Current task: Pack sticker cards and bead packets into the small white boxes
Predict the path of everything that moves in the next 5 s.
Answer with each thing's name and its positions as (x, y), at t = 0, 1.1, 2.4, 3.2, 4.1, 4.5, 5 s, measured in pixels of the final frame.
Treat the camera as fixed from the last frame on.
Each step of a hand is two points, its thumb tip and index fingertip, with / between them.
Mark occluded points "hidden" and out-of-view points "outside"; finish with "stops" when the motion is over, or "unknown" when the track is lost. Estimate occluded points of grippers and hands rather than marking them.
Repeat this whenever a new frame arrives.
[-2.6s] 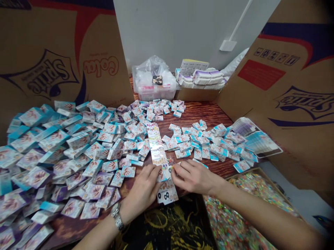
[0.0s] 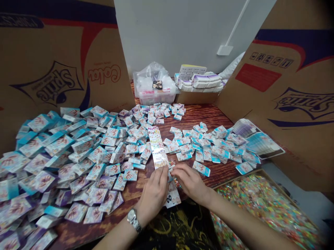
small white and blue box: (170, 177) (167, 174) (153, 173) (159, 172) (158, 176) (152, 169) hidden
left hand: (165, 183)/(170, 167) (168, 178)/(169, 160) (153, 179)/(151, 162) (160, 180)/(153, 160) (158, 181)/(156, 161) (151, 173)/(152, 155) (143, 157)/(143, 145)
right hand: (178, 175)/(172, 175) (176, 172)/(171, 168) (158, 169)/(152, 168) (167, 177)/(165, 160) (165, 182)/(157, 171) (160, 176)/(152, 164) (163, 171)/(156, 151)

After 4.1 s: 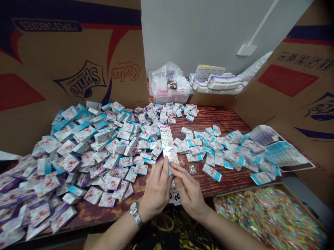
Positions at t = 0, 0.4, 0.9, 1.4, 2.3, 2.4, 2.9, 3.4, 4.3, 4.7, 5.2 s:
small white and blue box: (170, 172) (164, 165) hidden hidden hidden hidden hidden hidden hidden hidden hidden
colorful sticker card strip: hidden hidden (171, 162) (171, 162) (171, 163) (171, 163) (168, 164) (173, 156) (181, 132) (174, 146) (167, 161)
left hand: (170, 177)/(169, 157) (163, 168)/(165, 151) (156, 153)/(157, 141) (166, 171)/(168, 163) (166, 166)/(167, 160) (166, 165)/(167, 159) (161, 153)/(171, 154) (170, 163)/(174, 163) (170, 158)/(169, 157) (169, 155)/(169, 149) (156, 148)/(171, 152)
right hand: (177, 178)/(170, 167) (172, 173)/(165, 160) (173, 169)/(167, 149) (171, 160)/(167, 157) (171, 162)/(168, 159) (171, 160)/(168, 158) (177, 182)/(168, 181) (178, 150)/(177, 147) (191, 105)/(194, 109) (175, 158)/(170, 136) (179, 181)/(172, 179)

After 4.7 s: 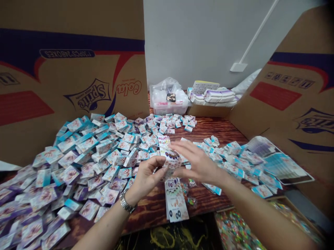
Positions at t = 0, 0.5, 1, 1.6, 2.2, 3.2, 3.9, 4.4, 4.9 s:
small white and blue box: hidden hidden hidden hidden hidden (195, 153) (173, 173) (171, 186) (169, 188)
colorful sticker card strip: (173, 159) (165, 174) (173, 176) (171, 176) (178, 181) (212, 184) (191, 182) (180, 173) (178, 175)
left hand: (168, 167)/(168, 162) (155, 160)/(170, 164) (177, 190)/(179, 181) (168, 174)/(171, 173) (178, 188)/(178, 179) (198, 159)/(194, 161) (172, 172)/(175, 171) (171, 175)/(179, 183) (169, 174)/(178, 183)
right hand: (173, 171)/(169, 149) (177, 194)/(171, 192) (177, 163)/(175, 163) (175, 189)/(168, 186) (180, 186)/(180, 189) (214, 184)/(211, 185) (193, 183)/(195, 184) (189, 175)/(182, 171) (186, 187)/(180, 186)

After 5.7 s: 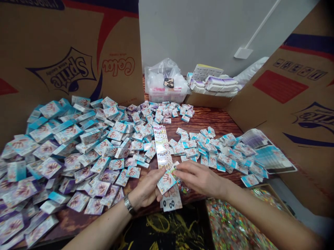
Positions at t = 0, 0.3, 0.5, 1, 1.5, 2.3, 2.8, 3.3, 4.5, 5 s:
small white and blue box: (166, 182) (169, 182) (169, 181) (169, 183) (169, 179) (170, 173) stops
left hand: (168, 167)/(175, 179) (171, 170)/(175, 180) (168, 169)/(175, 180) (171, 172)/(174, 180) (169, 168)/(170, 175) (166, 178)/(170, 161) (163, 179)/(170, 164) (163, 178)/(171, 163) (166, 178)/(172, 164) (168, 177)/(168, 159)
right hand: (183, 179)/(175, 175) (180, 171)/(176, 166) (179, 168)/(175, 162) (181, 174)/(174, 172) (177, 170)/(174, 163) (176, 170)/(174, 169) (178, 170)/(175, 164) (177, 171)/(174, 165) (177, 169)/(173, 166) (177, 174)/(170, 163)

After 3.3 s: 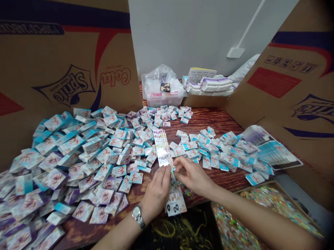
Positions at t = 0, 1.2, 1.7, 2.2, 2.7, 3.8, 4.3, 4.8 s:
left hand: (165, 182)/(171, 166) (168, 182)/(172, 167) (170, 180)/(167, 162) (151, 157)/(150, 141) (154, 166)/(154, 153) (169, 186)/(171, 184) (162, 163)/(173, 169) (172, 178)/(177, 179)
right hand: (178, 174)/(174, 168) (178, 172)/(174, 169) (178, 176)/(170, 166) (177, 168)/(173, 156) (168, 172)/(162, 153) (171, 158)/(168, 156) (184, 185)/(175, 181) (177, 165)/(170, 160)

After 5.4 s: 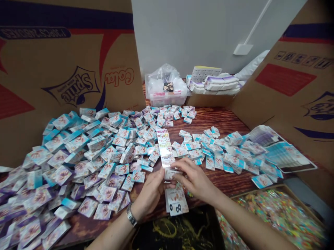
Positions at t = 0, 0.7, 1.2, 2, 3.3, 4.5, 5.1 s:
small white and blue box: hidden hidden (176, 146) (162, 178) (162, 179) (166, 177) (169, 180)
colorful sticker card strip: (170, 174) (205, 173) (192, 195) (170, 174) hidden hidden hidden
left hand: (168, 171)/(176, 175) (187, 151)/(190, 151) (182, 146)/(178, 143) (159, 172)/(159, 174) (159, 171)/(157, 175) (165, 184)/(166, 166) (168, 185)/(171, 169)
right hand: (174, 175)/(170, 169) (209, 175)/(206, 176) (193, 193)/(195, 193) (176, 179)/(171, 178) (175, 181)/(167, 178) (174, 176)/(169, 173) (175, 174)/(170, 172)

